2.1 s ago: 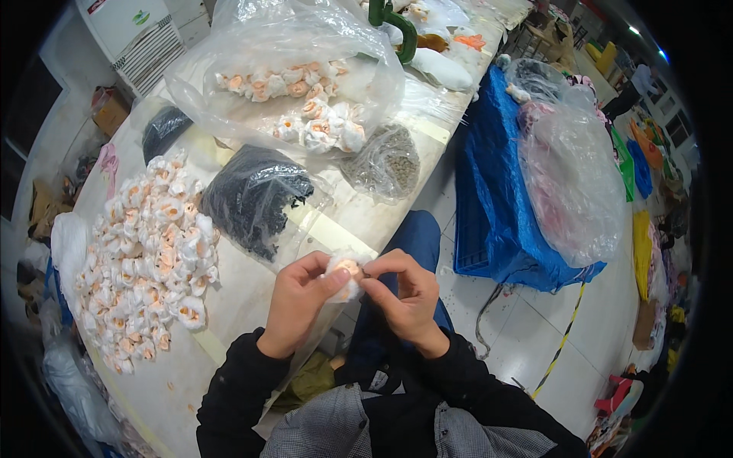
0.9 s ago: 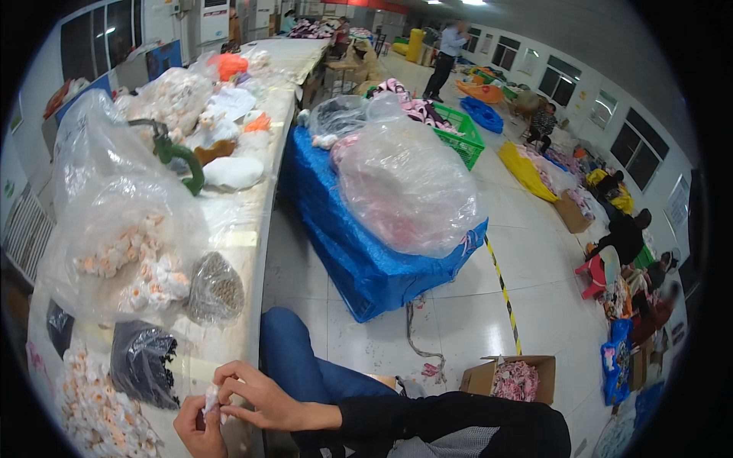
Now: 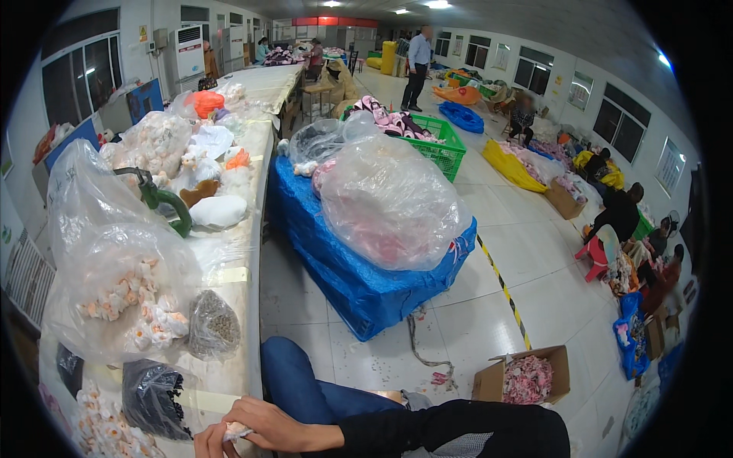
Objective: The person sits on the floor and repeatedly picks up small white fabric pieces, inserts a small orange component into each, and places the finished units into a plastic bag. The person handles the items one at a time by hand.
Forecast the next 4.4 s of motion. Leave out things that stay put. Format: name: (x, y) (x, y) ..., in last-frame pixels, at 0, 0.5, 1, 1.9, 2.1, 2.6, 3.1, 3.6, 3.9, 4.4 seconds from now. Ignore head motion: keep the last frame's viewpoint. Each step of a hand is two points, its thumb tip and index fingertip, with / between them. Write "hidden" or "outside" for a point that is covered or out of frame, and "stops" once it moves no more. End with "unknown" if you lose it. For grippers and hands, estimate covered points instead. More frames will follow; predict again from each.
small white and orange fabric piece: (236, 432) (235, 436) (234, 440) (241, 443) (244, 442) (259, 439) (260, 443) (262, 439) (259, 429) (262, 429)
left hand: (225, 435)/(223, 425) (222, 439)/(218, 430) (225, 442)/(223, 434) (232, 444)/(228, 436) (232, 443)/(228, 435) (247, 449)/(247, 440) (253, 445)/(241, 445) (252, 447)/(248, 443) (250, 443)/(248, 433) (249, 442)/(245, 429)
right hand: (244, 432)/(226, 418) (243, 438)/(229, 427) (243, 438)/(233, 429) (253, 440)/(239, 431) (257, 439)/(238, 431) (261, 437)/(241, 425) (266, 441)/(243, 432) (266, 436)/(244, 425) (261, 428)/(246, 419) (259, 427)/(258, 422)

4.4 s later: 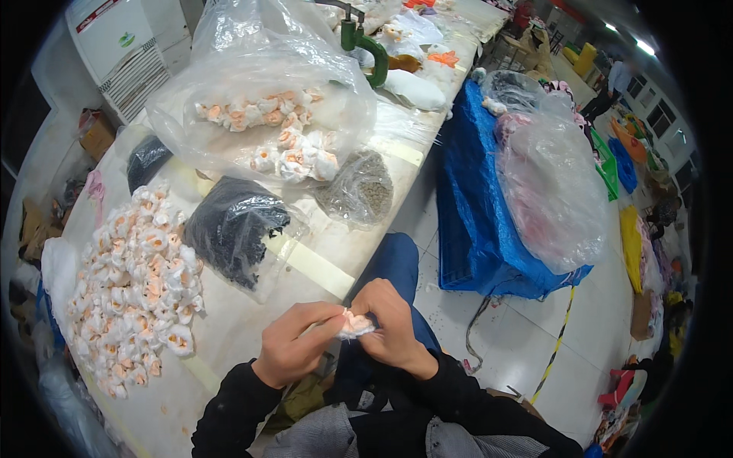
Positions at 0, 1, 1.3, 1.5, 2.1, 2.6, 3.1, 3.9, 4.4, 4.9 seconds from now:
small white and orange fabric piece: (356, 324) (195, 278) hidden hidden hidden hidden hidden hidden hidden hidden
small white and orange fabric piece: hidden (267, 154) (251, 242) (247, 280) (263, 295) (253, 293) (257, 283) (307, 290) (283, 293) (284, 303)
small white and orange fabric piece: hidden hidden (282, 263) hidden hidden hidden hidden (221, 296) stops
left hand: (328, 330)/(343, 317) (204, 288)/(193, 279) (231, 291)/(215, 257) (245, 287)/(242, 267) (266, 288)/(265, 283) (257, 295)/(259, 271) (255, 277)/(266, 272) (301, 305)/(299, 274) (282, 297)/(278, 276) (275, 299)/(279, 280)
right hand: (350, 319)/(358, 314) (259, 161)/(269, 156) (271, 257)/(265, 245) (280, 294)/(271, 278) (265, 253)/(265, 242) (263, 255)/(263, 247) (268, 254)/(270, 246) (321, 292)/(314, 271) (307, 303)/(311, 275) (296, 319)/(301, 282)

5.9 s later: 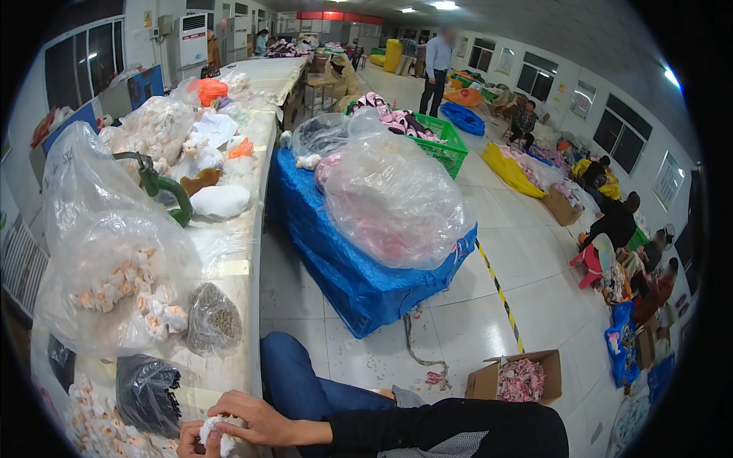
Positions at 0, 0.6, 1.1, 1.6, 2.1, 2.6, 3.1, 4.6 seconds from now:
left hand: (215, 430)/(210, 425) (208, 430)/(204, 420) (208, 429)/(209, 423) (212, 430)/(210, 422) (208, 432)/(213, 430) (213, 427)/(226, 423) stops
right hand: (220, 423)/(213, 413) (226, 440)/(218, 432) (226, 440)/(224, 431) (226, 435)/(223, 427) (227, 437)/(221, 428) (238, 435)/(232, 425) stops

